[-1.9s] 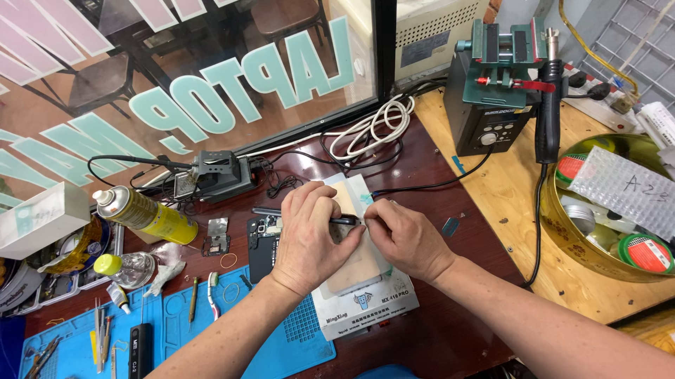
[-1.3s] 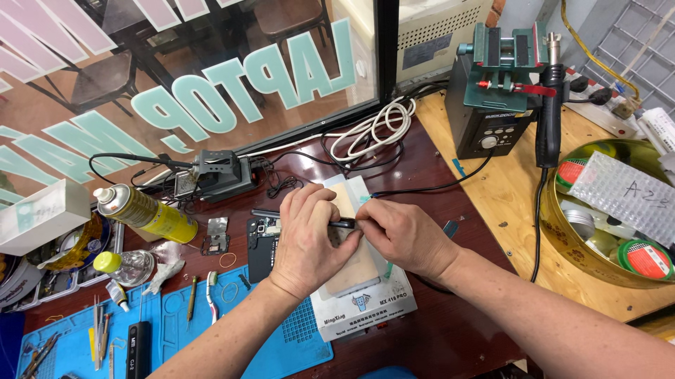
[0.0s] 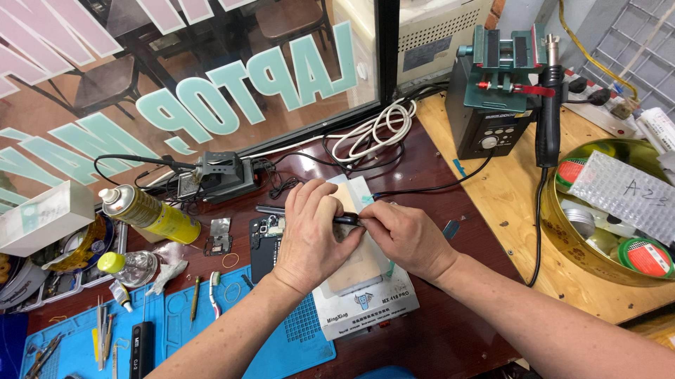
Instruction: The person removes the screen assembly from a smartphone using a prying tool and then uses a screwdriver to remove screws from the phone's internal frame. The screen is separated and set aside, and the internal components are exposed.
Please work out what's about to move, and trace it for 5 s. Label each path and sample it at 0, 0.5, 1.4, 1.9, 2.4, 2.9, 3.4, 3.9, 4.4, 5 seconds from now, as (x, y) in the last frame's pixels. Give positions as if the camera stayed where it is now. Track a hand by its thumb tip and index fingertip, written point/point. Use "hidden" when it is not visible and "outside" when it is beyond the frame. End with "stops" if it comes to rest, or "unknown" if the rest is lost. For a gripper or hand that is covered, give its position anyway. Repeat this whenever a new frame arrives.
small thin prying blade: (361, 221) (361, 222) (357, 218) (361, 217) (359, 218) (362, 218) (378, 199) (362, 212) (359, 216) (357, 216)
right hand: (364, 222)/(368, 219) (365, 221)/(369, 218) (365, 217)/(367, 214) (366, 217)/(368, 216) (365, 215)/(368, 215) (367, 218)/(370, 215) (385, 200)/(375, 198) (367, 204)/(369, 206) (361, 212)/(364, 213) (360, 215)/(359, 213)

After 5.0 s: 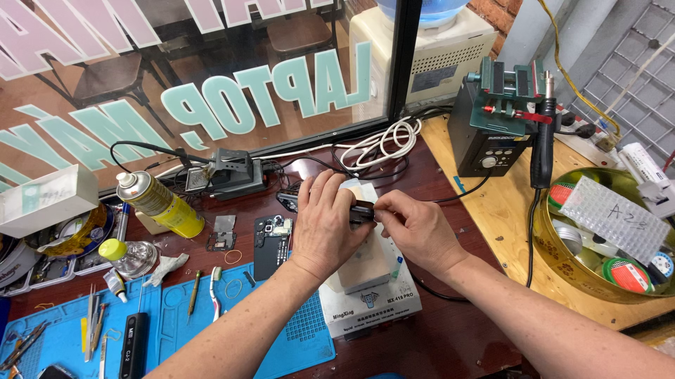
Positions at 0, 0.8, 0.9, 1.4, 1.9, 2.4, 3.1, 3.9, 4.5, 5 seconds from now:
black smartphone frame with battery: (352, 215) (350, 215) (348, 217) (348, 215) (348, 218) (342, 231) (325, 230) (336, 224) (271, 148) (217, 163)
copper-backed phone screen: (360, 204) (357, 202) (354, 204) (355, 202) (353, 197) (337, 192) (338, 189) (348, 182) (364, 163) (395, 149)
left hand: (368, 225)/(349, 201) (364, 229)/(346, 199) (361, 232)/(343, 202) (359, 238)/(347, 203) (349, 231)/(342, 208) (335, 242)/(336, 234) (331, 247)/(332, 247) (330, 234)/(334, 233) (270, 146)/(273, 147) (188, 160)/(203, 151)
right hand: (379, 214)/(377, 213) (379, 212)/(380, 210) (380, 212)/(382, 209) (416, 217)/(416, 211) (366, 195)/(362, 191) (372, 178)/(366, 182) (374, 166)/(367, 174) (387, 163)/(379, 168) (404, 151)/(395, 155) (427, 150)/(423, 154)

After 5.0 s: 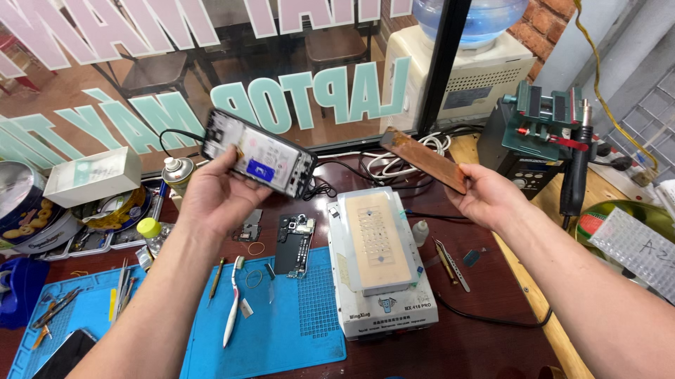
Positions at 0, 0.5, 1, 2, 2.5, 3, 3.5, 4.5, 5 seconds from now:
black smartphone frame with battery: (258, 154) (334, 216) (372, 237) (348, 264) stops
copper-backed phone screen: (424, 160) (413, 161) (402, 163) (329, 182) (338, 207) (345, 206) (343, 204) (348, 209) (351, 213)
left hand: (231, 149)/(245, 142) (323, 204)/(330, 191) (374, 234)/(372, 206) (321, 199)/(328, 195) (331, 203)/(323, 175) (338, 191)/(345, 186) (334, 183)/(341, 175) (327, 173)/(338, 171) (330, 175)/(333, 180)
right hand: (457, 164)/(451, 168) (460, 165)/(450, 168) (455, 172)/(437, 171) (358, 188)/(353, 178) (360, 180)/(355, 181) (349, 187)/(356, 164) (350, 177)/(352, 162) (355, 168)/(351, 175) (351, 173)/(342, 182)

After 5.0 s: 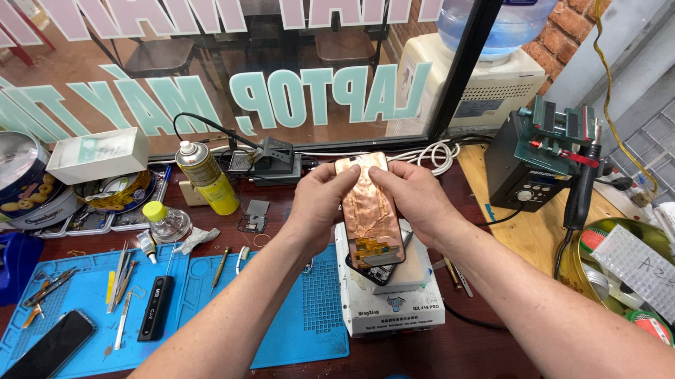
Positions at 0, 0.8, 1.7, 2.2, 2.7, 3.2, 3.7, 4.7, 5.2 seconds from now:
copper-backed phone screen: (370, 210) (375, 207) (379, 202) (368, 190) (370, 188) (372, 191) (373, 185) (382, 191) (381, 184)
left hand: (353, 170)/(354, 175) (364, 202)/(372, 202) (368, 210)/(379, 200) (358, 191)/(368, 187) (359, 189)/(369, 184) (358, 190)/(369, 188) (360, 184)/(372, 183) (369, 205)/(374, 207) (382, 210)/(378, 200)
right hand: (374, 170)/(363, 178) (382, 207)/(377, 199) (387, 202)/(379, 205) (389, 208)/(381, 206) (393, 198)/(385, 203) (397, 199)/(385, 203) (401, 189)/(383, 200) (412, 178)/(394, 194) (401, 212)/(413, 181)

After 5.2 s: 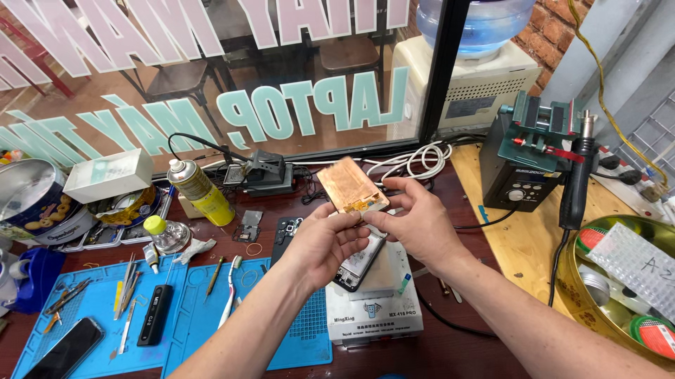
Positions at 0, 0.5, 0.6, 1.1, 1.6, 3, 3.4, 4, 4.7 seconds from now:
black smartphone frame with battery: (359, 261) (359, 261) (359, 261) (359, 261) (359, 261) (359, 261) (359, 261) (359, 261) (376, 218)
copper-backed phone screen: (352, 188) (352, 183) (359, 185) (329, 211) (275, 248) (336, 242) (330, 250) (191, 285) (191, 285)
black electric screwdriver tool: (155, 315) (155, 315) (155, 315) (155, 315) (155, 315) (320, 263) (311, 267) (354, 236) (438, 248)
left hand: (354, 213)/(354, 204) (356, 223)/(352, 197) (364, 231)/(362, 198) (334, 206)/(341, 207) (288, 239)/(296, 237) (317, 272)/(309, 237) (314, 273)/(302, 241) (360, 237)/(352, 211) (395, 240)/(360, 220)
right hand: (367, 215)/(384, 184) (403, 181)/(393, 179) (402, 176)/(389, 177) (368, 206)/(361, 203) (317, 232)/(314, 234) (368, 244)/(368, 242) (357, 248)/(364, 242) (353, 208)/(351, 210) (431, 213)/(425, 225)

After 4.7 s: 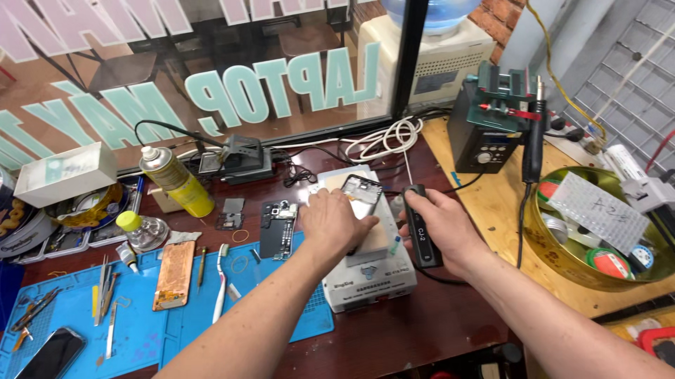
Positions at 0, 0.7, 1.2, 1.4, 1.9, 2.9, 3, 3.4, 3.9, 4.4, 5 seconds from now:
black smartphone frame with battery: (359, 200) (317, 167) (308, 161) (302, 155) (309, 158) (322, 176) (327, 181) (353, 181) (379, 163) (397, 175) (373, 178)
black electric screwdriver tool: (422, 226) (423, 251) (411, 253) (409, 252) (417, 245) (440, 242) (435, 239) (409, 231) (430, 222) (435, 229) (421, 231)
left hand: (376, 223)/(339, 205) (298, 160)/(332, 174) (280, 147)/(328, 149) (267, 140)/(324, 147) (278, 141)/(334, 151) (329, 170)/(335, 173) (329, 171)/(338, 174) (333, 171)/(360, 184) (373, 222)/(355, 195) (366, 234)/(351, 206) (372, 251)/(360, 234)
right hand: (411, 193)/(405, 206) (398, 219)/(386, 214) (377, 240)/(361, 220) (375, 243)/(361, 225) (374, 241)/(365, 223) (406, 224)/(405, 207) (396, 225)/(405, 198) (369, 229)/(379, 187) (404, 194)/(390, 200) (410, 201)/(405, 203) (394, 205)/(392, 206)

